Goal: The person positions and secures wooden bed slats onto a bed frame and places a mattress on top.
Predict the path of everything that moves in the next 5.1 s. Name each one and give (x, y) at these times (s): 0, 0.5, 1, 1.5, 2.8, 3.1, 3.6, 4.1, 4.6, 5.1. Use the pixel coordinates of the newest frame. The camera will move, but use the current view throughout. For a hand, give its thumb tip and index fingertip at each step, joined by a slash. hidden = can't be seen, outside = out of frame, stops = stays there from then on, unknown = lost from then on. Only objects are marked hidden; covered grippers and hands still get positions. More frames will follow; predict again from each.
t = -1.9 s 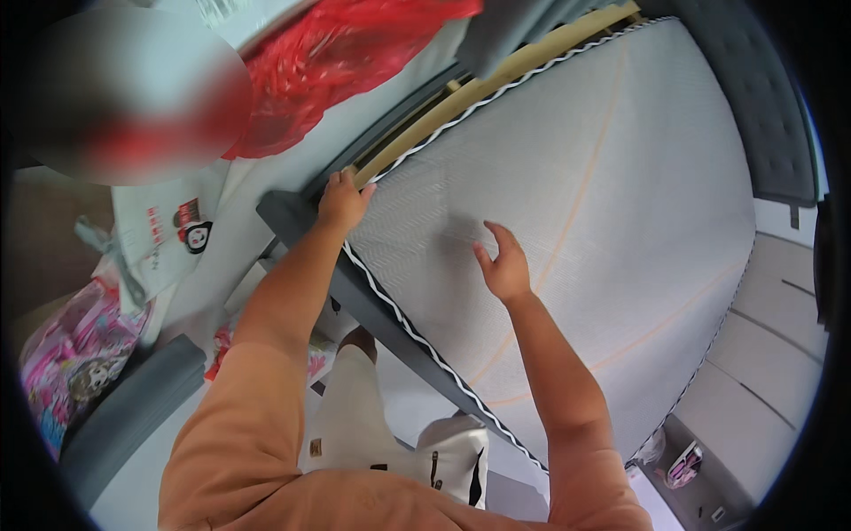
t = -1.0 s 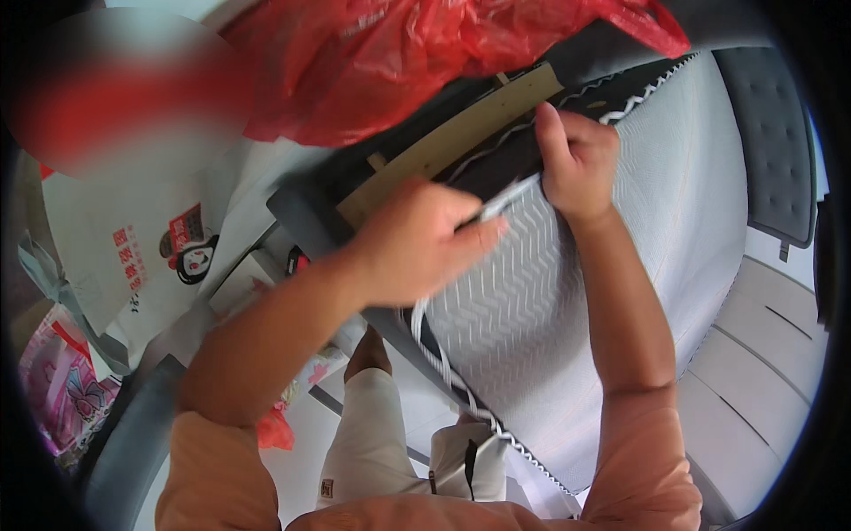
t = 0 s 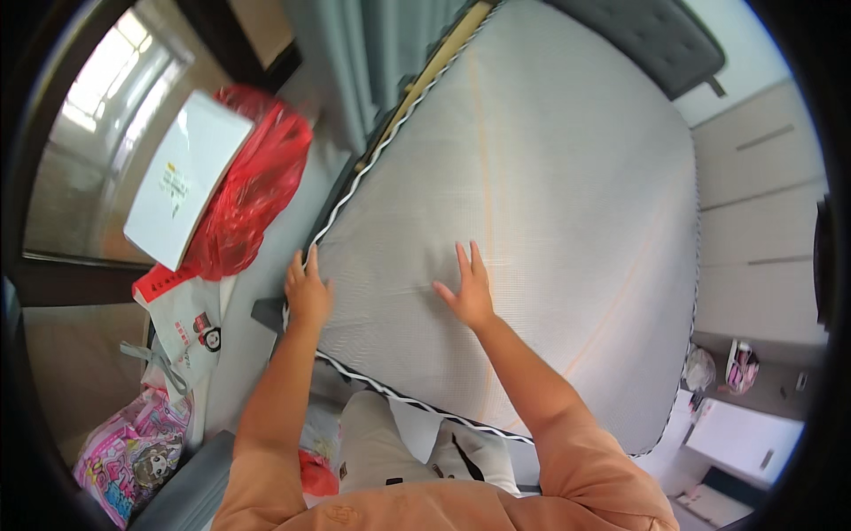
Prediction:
gray mattress with black and white trim: (539, 206) (539, 206) (539, 206) (539, 206) (539, 206) (539, 206) (539, 206) (535, 161) (540, 148) (547, 144)
left hand: (328, 283)/(313, 247) (642, 378)/(667, 338) (683, 406)/(702, 381) (730, 413)/(745, 391) (734, 352)/(739, 336) (742, 298)/(749, 276) (719, 236)/(720, 217) (687, 226)/(682, 222) (687, 218)/(684, 213) (688, 218)/(684, 215)
right hand: (438, 286)/(462, 246) (646, 402)/(675, 383) (669, 464)/(681, 461) (720, 432)/(733, 415) (741, 309)/(747, 288) (733, 270)/(738, 258) (697, 243)/(698, 238) (682, 229)/(677, 224) (687, 223)/(679, 216) (690, 228)/(687, 220)

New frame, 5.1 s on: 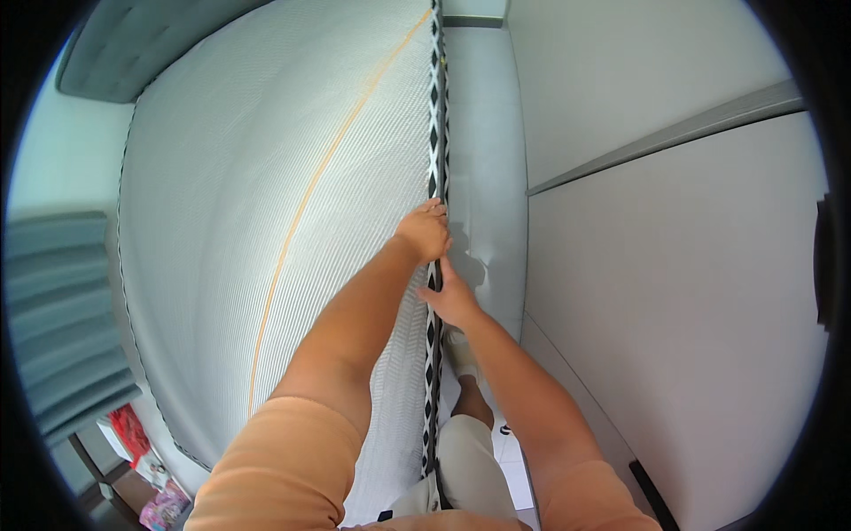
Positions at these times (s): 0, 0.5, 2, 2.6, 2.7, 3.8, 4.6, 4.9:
gray mattress with black and white trim: (253, 232) (270, 227) (270, 227) (289, 55) (310, 30) (259, 292) stops
left hand: (450, 243)/(441, 235) (291, 444)/(260, 419) outside (445, 32)/(441, 33) (429, 25)/(428, 26) (154, 91)/(130, 90) outside outside
right hand: (419, 294)/(446, 249) (394, 424)/(415, 363) outside (448, 44)/(431, 54) (429, 29)/(414, 39) (242, 81)/(257, 29) (246, 525)/(213, 520) outside

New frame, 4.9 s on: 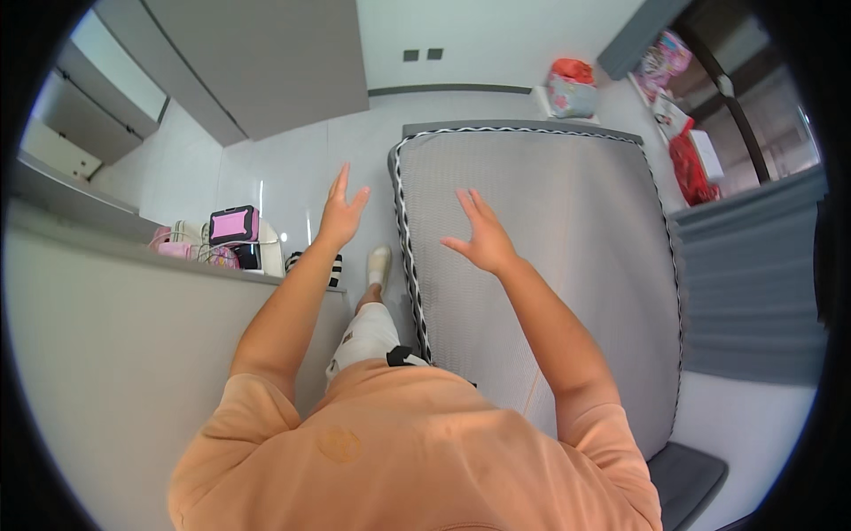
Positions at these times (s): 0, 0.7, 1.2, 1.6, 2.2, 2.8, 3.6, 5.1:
gray mattress with black and white trim: (558, 272) (546, 239) (561, 228) (561, 231) (570, 257) (570, 257) (570, 257) (468, 238)
left hand: (366, 189)/(345, 165) (405, 198)/(397, 196) (429, 184)/(420, 187) (433, 193)/(421, 192) (336, 139)/(329, 140) (449, 35)/(454, 32) (455, 117)/(482, 128) (444, 127)/(435, 136)
right hand: (446, 242)/(461, 194) (392, 187)/(396, 185) (412, 171)/(414, 170) (414, 175)/(411, 171) (418, 143)/(424, 123) (481, 89)/(514, 85) (372, 170)/(363, 212) (403, 121)/(402, 122)

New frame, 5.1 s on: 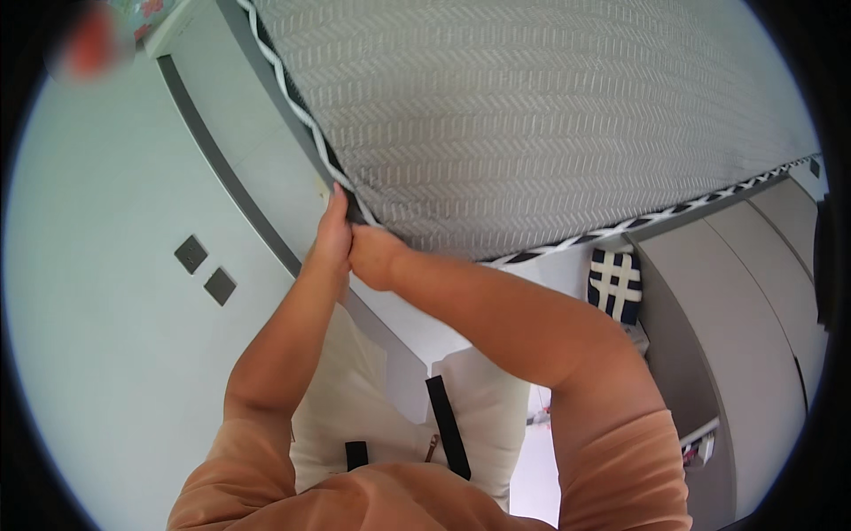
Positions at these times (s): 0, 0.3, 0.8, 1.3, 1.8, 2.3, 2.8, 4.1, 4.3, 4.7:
gray mattress with black and white trim: (545, 53) (533, 93) outside stops
left hand: (335, 184)/(357, 183) (343, 214)/(354, 207) (394, 133)/(346, 80) unknown
right hand: (367, 275)/(364, 264) (368, 296)/(366, 285) (622, 287)/(652, 256) unknown

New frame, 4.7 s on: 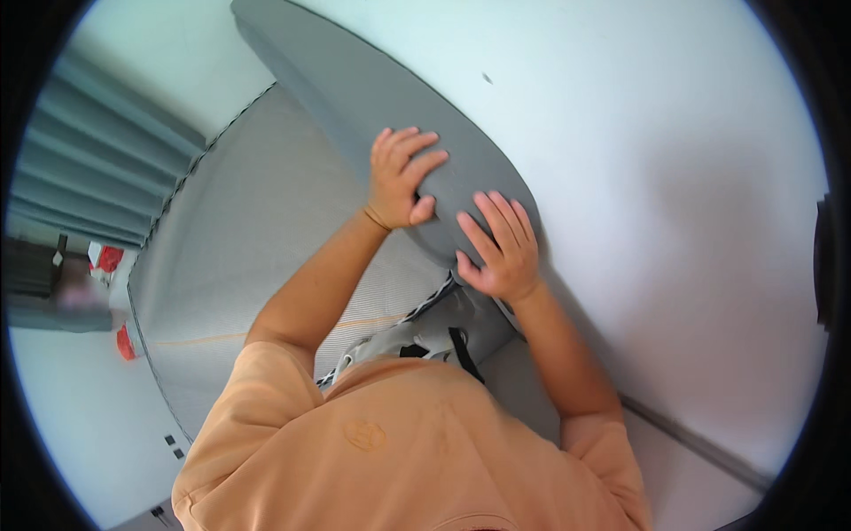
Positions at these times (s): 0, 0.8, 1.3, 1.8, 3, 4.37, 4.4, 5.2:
left hand: (436, 200)/(438, 158) (423, 185)/(436, 151) (457, 217)/(471, 188) (269, 240)/(247, 214) (224, 480)/(222, 491) outside outside outside
right hand: (466, 256)/(464, 223) (459, 250)/(456, 218) (463, 251)/(464, 221) (325, 238)/(312, 181) (211, 453)/(183, 439) (188, 525)/(185, 525) (191, 526)/(190, 526) outside

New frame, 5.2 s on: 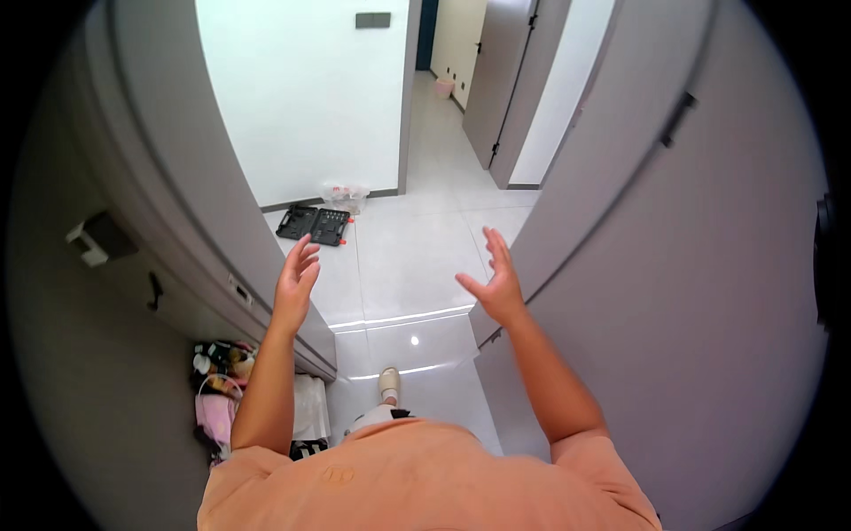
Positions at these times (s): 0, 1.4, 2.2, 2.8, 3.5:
left hand: (317, 266)/(309, 239) (451, 92)/(446, 86) (556, 96)/(556, 90) (591, 109)/(591, 103) (490, 91)/(478, 86)
right hand: (461, 278)/(487, 231) (503, 115)/(519, 110) (566, 113)/(577, 112) (605, 127)/(617, 127) (520, 97)/(517, 88)

